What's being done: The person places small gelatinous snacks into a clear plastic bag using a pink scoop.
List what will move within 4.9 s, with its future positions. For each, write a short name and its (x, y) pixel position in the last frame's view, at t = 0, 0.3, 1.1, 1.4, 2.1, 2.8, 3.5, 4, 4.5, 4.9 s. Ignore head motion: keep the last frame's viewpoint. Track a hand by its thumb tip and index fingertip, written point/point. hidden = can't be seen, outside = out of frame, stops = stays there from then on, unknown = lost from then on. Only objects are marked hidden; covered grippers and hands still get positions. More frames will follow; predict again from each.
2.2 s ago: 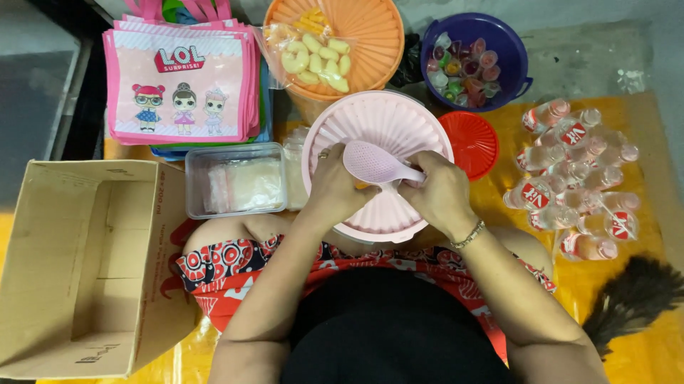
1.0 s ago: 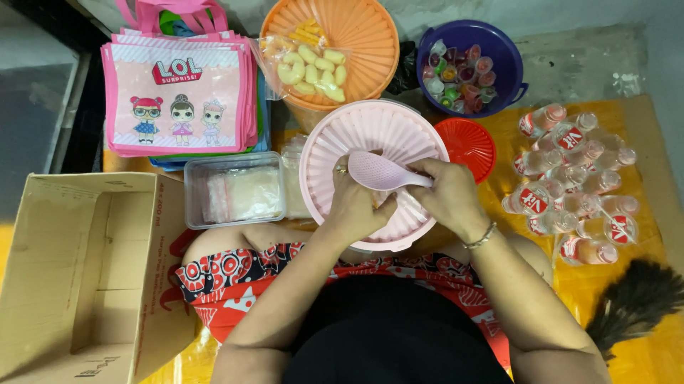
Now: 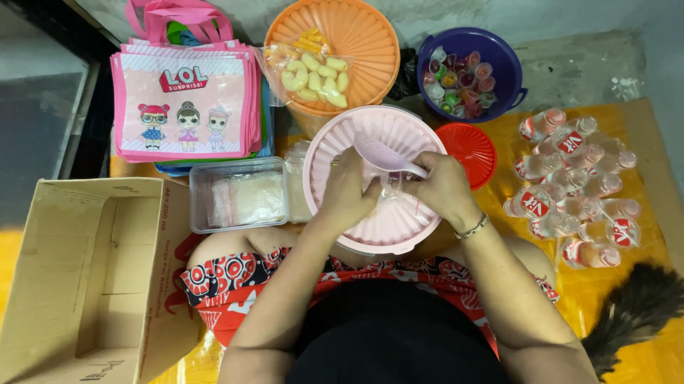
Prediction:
pink plastic scoop: (387, 158) (382, 161) (378, 161) (376, 167) (384, 160) (427, 176) (412, 168) (434, 154) (428, 165) (412, 175)
clear plastic bag: (391, 193) (381, 203) (373, 207) (371, 203) (386, 202) (415, 221) (386, 189) (387, 190) (385, 221) (377, 204)
orange jelly cup: hidden (371, 212) (369, 223) (369, 218) (389, 225) (415, 246) (402, 210) (405, 216) (388, 251) (382, 232)
purple jelly cup: hidden hidden (376, 191) (374, 186) (380, 195) (413, 210) (370, 181) (365, 186) (355, 206) (358, 185)
left hand: (377, 182)/(372, 151) (383, 189)/(372, 167) (375, 179)/(383, 169) (379, 168)/(378, 157) (385, 198)/(388, 178) (405, 206)/(411, 197) (393, 182)/(384, 173) (387, 198)/(377, 181) (392, 211)/(381, 204) (386, 183)/(374, 198)
right hand: (396, 183)/(402, 167) (393, 182)/(396, 165) (390, 186)/(388, 172) (385, 191)/(378, 171) (389, 193)/(393, 187) (415, 214)/(415, 199) (403, 205)/(409, 189) (404, 203)/(412, 197) (418, 209)/(407, 190) (397, 189)/(397, 178)

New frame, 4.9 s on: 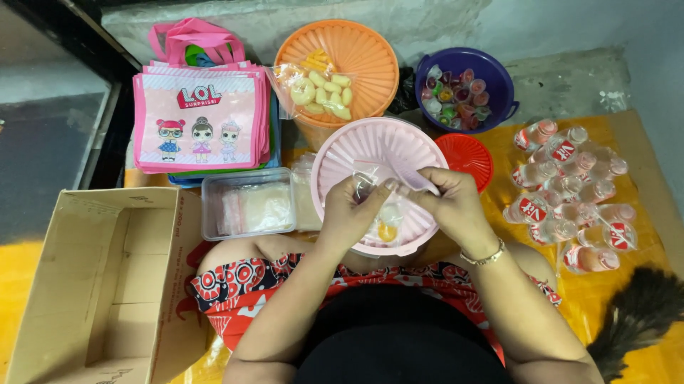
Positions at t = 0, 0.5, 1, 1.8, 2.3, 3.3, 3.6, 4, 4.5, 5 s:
pink plastic scoop: (414, 177) (441, 162) (431, 154) (459, 132) (440, 158) (432, 171) (444, 170) (442, 168) (432, 174) (431, 177)
clear plastic bag: (382, 205) (399, 185) (408, 188) (415, 194) (393, 178) (397, 187) (399, 191) (410, 200) (411, 207) (408, 210)
orange jelly cup: (387, 231) (385, 226) (415, 200) (428, 202) (411, 198) (424, 216) (426, 213) (430, 221) (417, 230) (405, 234)
purple jelly cup: (363, 188) (376, 196) (399, 199) (409, 206) (383, 185) (389, 201) (391, 197) (397, 208) (393, 203) (390, 202)
left hand: (390, 186)/(379, 200) (392, 216)/(386, 194) (405, 206)/(402, 164) (417, 235)/(411, 173) (400, 201)/(391, 172) (407, 206)/(409, 197) (410, 201)/(414, 195) (417, 228)/(413, 187) (403, 218)/(405, 198) (416, 212)/(415, 197)
right hand: (400, 190)/(400, 180) (426, 176)/(430, 200) (429, 173)/(432, 184) (438, 152)/(443, 179) (421, 200)/(421, 180) (420, 204)/(419, 187) (419, 215)/(425, 191) (425, 203)/(429, 186) (424, 218)/(423, 196) (433, 224)/(425, 188)

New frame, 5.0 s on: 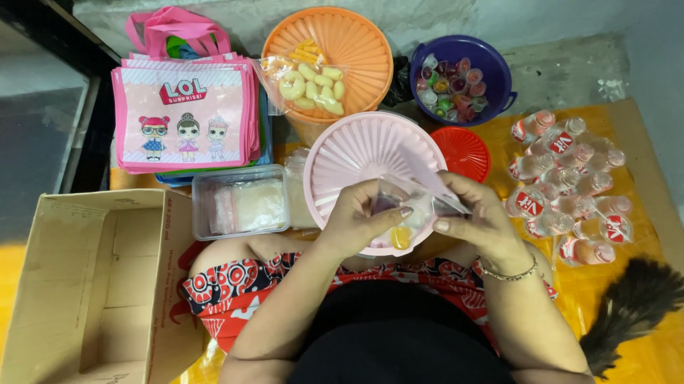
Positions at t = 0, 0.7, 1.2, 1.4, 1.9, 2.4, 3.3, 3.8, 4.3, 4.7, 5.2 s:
pink plastic scoop: (427, 177) (447, 175) (453, 177) (462, 170) (427, 164) (432, 146) (426, 130) (409, 112) (401, 109) (401, 112) (396, 118)
clear plastic bag: (404, 211) (402, 197) (405, 201) (404, 203) (407, 201) (399, 196) (391, 173) (384, 161) (383, 163) (386, 164) (385, 170)
orange jelly cup: (401, 237) (415, 230) (415, 234) (410, 238) (404, 239) (394, 231) (400, 192) stops
purple jelly cup: (385, 204) (382, 199) (387, 202) (383, 205) (381, 213) (374, 204) (376, 184) (375, 180) stops
left hand: (412, 214)/(411, 198) (404, 203)/(400, 187) (412, 216)/(405, 188) (413, 219)/(405, 195) (411, 229)/(406, 202) (397, 215)/(391, 197) (374, 159)/(374, 151) (365, 135)/(367, 144) (376, 142)/(371, 138) (378, 144)/(375, 136) (392, 152)/(387, 141)
right hand: (430, 226)/(421, 188) (411, 219)/(425, 207) (415, 216)/(431, 216) (418, 219)/(430, 201) (433, 184)/(427, 171) (421, 159)/(431, 168) (409, 149)/(414, 156) (403, 138)/(411, 146) (404, 135)/(407, 135) (401, 140)/(402, 134) (391, 149)/(397, 141)

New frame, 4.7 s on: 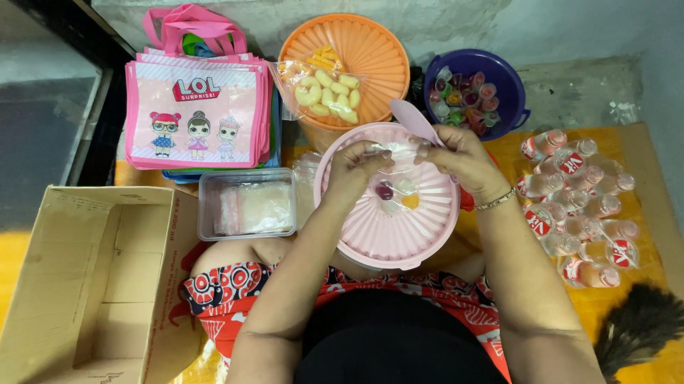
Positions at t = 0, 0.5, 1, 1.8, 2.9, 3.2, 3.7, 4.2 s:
pink plastic scoop: (417, 124) (412, 129) (420, 123) (424, 122) (425, 112) (422, 115) (445, 136) (452, 141)
clear plastic bag: (398, 175) (397, 180) (395, 179) (396, 174) (395, 175) (393, 173) (380, 141) (380, 182)
orange jelly cup: (410, 199) (410, 199) (408, 198) (410, 199) (409, 198) (406, 197) (410, 147) (415, 165)
purple jelly cup: (385, 191) (383, 189) (382, 187) (384, 187) (384, 186) (382, 186) (379, 159) (394, 194)
left hand: (391, 154)/(389, 146) (405, 163)/(400, 152) (402, 158)/(396, 152) (386, 154)/(382, 150) (378, 143)/(375, 147) (387, 142)/(382, 144) (338, 132)/(341, 131) (341, 147)/(369, 150)
right hand: (415, 151)/(416, 146) (404, 160)/(411, 153) (412, 152)/(418, 153) (418, 148)/(420, 148) (416, 135)/(418, 143) (416, 133)/(417, 145) (419, 158)/(421, 167) (421, 178)/(427, 178)

